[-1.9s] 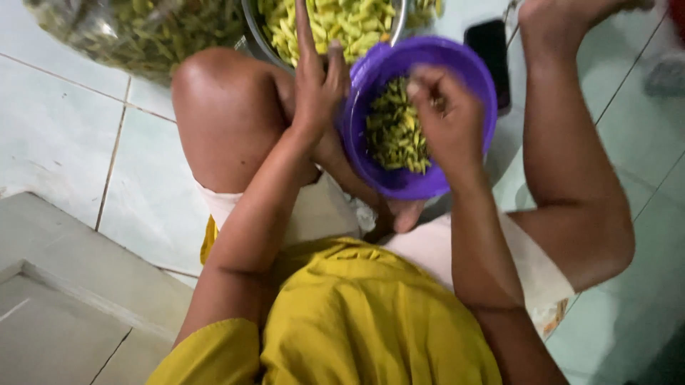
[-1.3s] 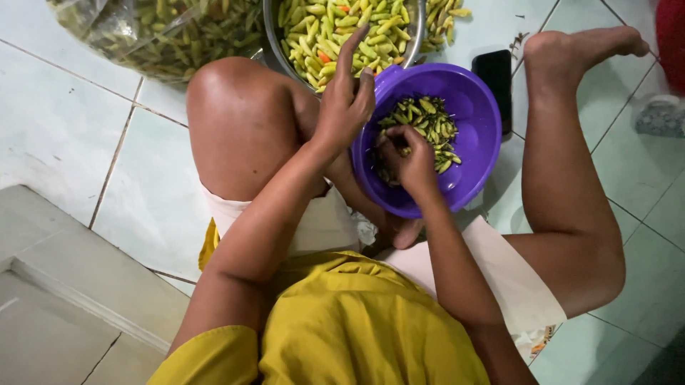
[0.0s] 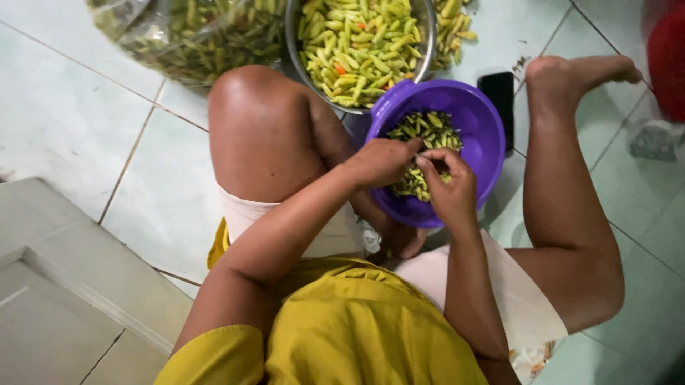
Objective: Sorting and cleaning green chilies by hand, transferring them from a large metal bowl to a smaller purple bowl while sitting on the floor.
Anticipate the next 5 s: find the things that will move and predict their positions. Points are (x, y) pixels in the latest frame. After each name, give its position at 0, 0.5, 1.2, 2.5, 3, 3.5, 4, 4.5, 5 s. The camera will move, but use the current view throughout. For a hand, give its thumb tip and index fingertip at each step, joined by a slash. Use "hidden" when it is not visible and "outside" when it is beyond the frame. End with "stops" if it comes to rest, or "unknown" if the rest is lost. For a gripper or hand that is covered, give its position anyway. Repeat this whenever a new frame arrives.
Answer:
yellow chili: hidden hidden hidden hidden hidden hidden (438, 186) (412, 149) (411, 156)
left hand: (406, 162)/(417, 140) (405, 166)/(417, 143) (405, 165)/(410, 158) (401, 160)/(412, 130) (403, 162)/(414, 119) (401, 158)/(414, 123) (400, 158)/(412, 132) (407, 157)/(416, 133) (400, 162)/(412, 139)
right hand: (420, 160)/(421, 159) (448, 124)/(439, 118) (375, 73)/(376, 64) (412, 159)/(414, 153) (452, 86)/(456, 80) (423, 155)/(429, 148) (445, 187)/(448, 170) (419, 151)/(425, 146) (425, 157)/(424, 157)

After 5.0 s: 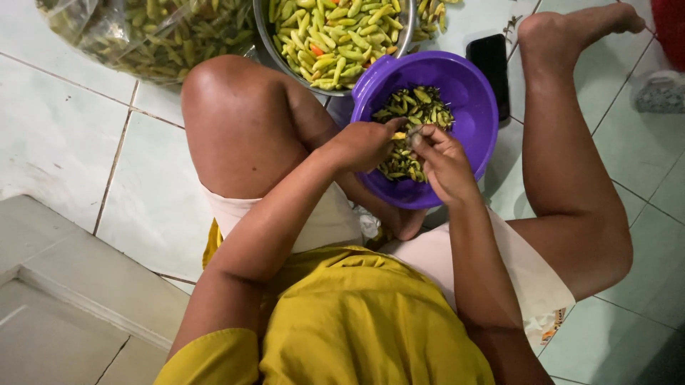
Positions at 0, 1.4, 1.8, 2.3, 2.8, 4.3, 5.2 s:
left hand: (389, 144)/(400, 118) (383, 150)/(397, 105) (382, 155)/(398, 110) (391, 147)/(400, 118) (392, 152)/(395, 121) (388, 149)/(393, 130) (385, 169)/(374, 172)
right hand: (413, 136)/(412, 136) (393, 136)/(398, 137) (398, 145)/(396, 150) (412, 143)/(411, 145) (400, 137)/(403, 138) (429, 156)/(427, 139) (398, 165)/(397, 167)

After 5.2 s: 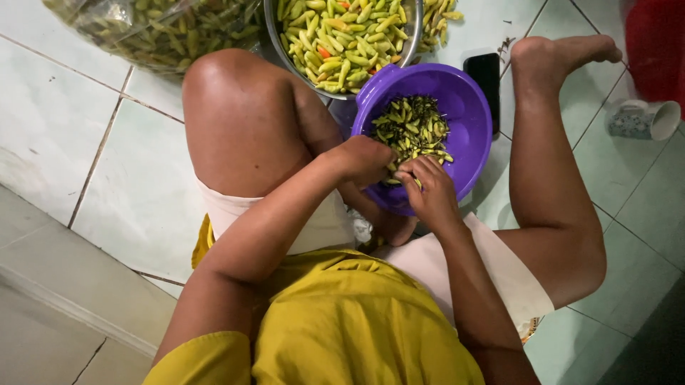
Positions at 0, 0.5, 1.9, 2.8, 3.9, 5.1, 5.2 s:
left hand: (383, 175)/(371, 177) (387, 170)/(380, 164) (386, 161)/(389, 157) (385, 159)/(376, 157) (387, 158)/(384, 152) (369, 65)/(331, 11) (384, 91)/(363, 27)
right hand: (398, 171)/(397, 173) (410, 139)/(411, 129) (400, 161)/(400, 156) (433, 148)/(432, 132) (399, 157)/(400, 160) (420, 157)/(425, 140) (427, 153)/(431, 139)

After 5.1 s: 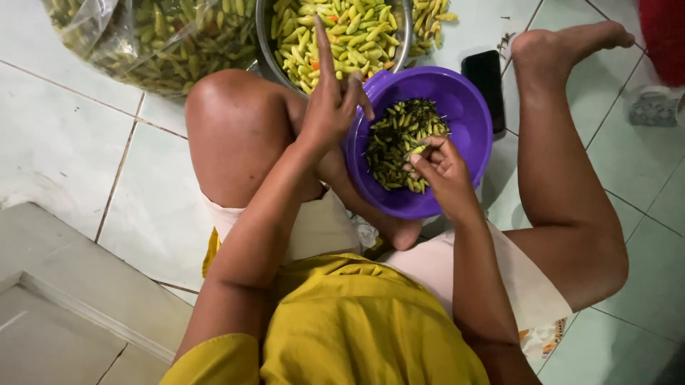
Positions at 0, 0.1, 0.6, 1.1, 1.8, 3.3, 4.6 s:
light green chili: (417, 151) (416, 150) (401, 154) (406, 168) hidden hidden hidden
left hand: (356, 75)/(314, 28) (375, 99)/(348, 40) (393, 160)/(407, 139) (397, 176)/(391, 187) (390, 189)/(377, 190) (391, 185)/(381, 183) (382, 193)/(374, 196)
right hand: (415, 162)/(420, 145) (422, 156)/(425, 143) (406, 157)/(413, 153) (415, 168)/(413, 161) (410, 145)/(411, 136) (417, 174)/(418, 163) (398, 189)/(399, 186)

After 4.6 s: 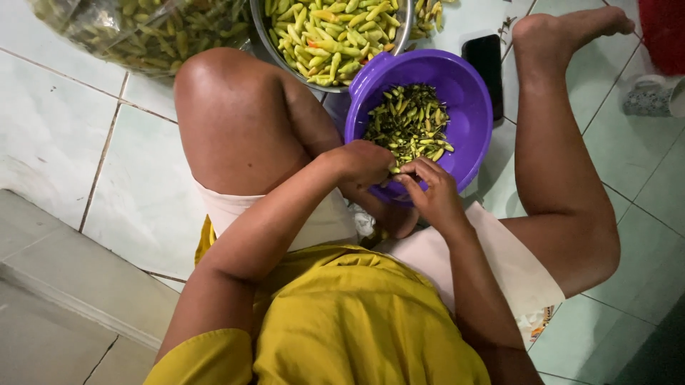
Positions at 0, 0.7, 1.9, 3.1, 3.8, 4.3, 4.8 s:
left hand: (382, 179)/(373, 182) (384, 179)/(369, 182) (385, 159)/(376, 157) (383, 171)/(392, 145) (391, 165)/(386, 173) (394, 163)/(389, 169) (394, 152)/(398, 155)
right hand: (400, 176)/(400, 173) (430, 121)/(412, 114) (408, 157)/(412, 148) (412, 146)/(412, 150) (408, 157)/(406, 159) (415, 152)/(407, 154) (416, 159)/(422, 146)

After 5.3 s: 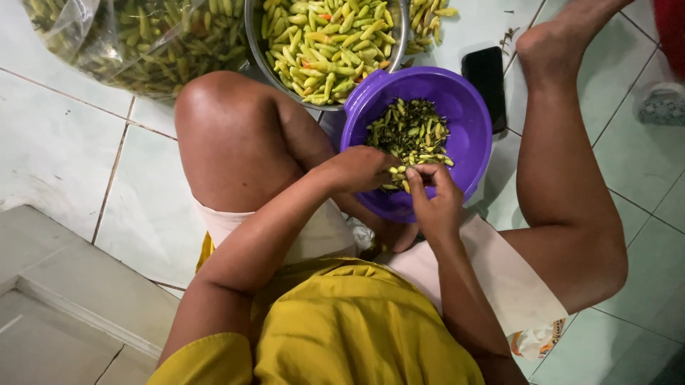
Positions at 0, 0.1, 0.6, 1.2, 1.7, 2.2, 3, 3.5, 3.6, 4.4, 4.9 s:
handful of green chilies: (396, 170) (397, 170) (397, 171) (398, 176) (395, 170) (396, 157) (330, 74) (316, 68) (321, 66) hidden hidden
left hand: (391, 175)/(391, 171) (390, 175)/(390, 172) (395, 177)/(392, 170) (393, 175)/(390, 178) (393, 174)/(399, 171) (384, 165)/(399, 152) (341, 77)/(346, 80) (331, 75)/(334, 73) (339, 77)/(341, 70) (392, 119)/(388, 65) (410, 154)/(424, 146)
right hand: (410, 171)/(415, 169) (408, 169)/(412, 168) (410, 182)/(413, 178) (412, 182)/(406, 181) (446, 169)/(435, 176) (433, 138)/(436, 129) (406, 144)/(404, 130) (404, 135)/(406, 127) (414, 124)/(414, 111) (428, 170)/(426, 152) (424, 159)/(417, 168)

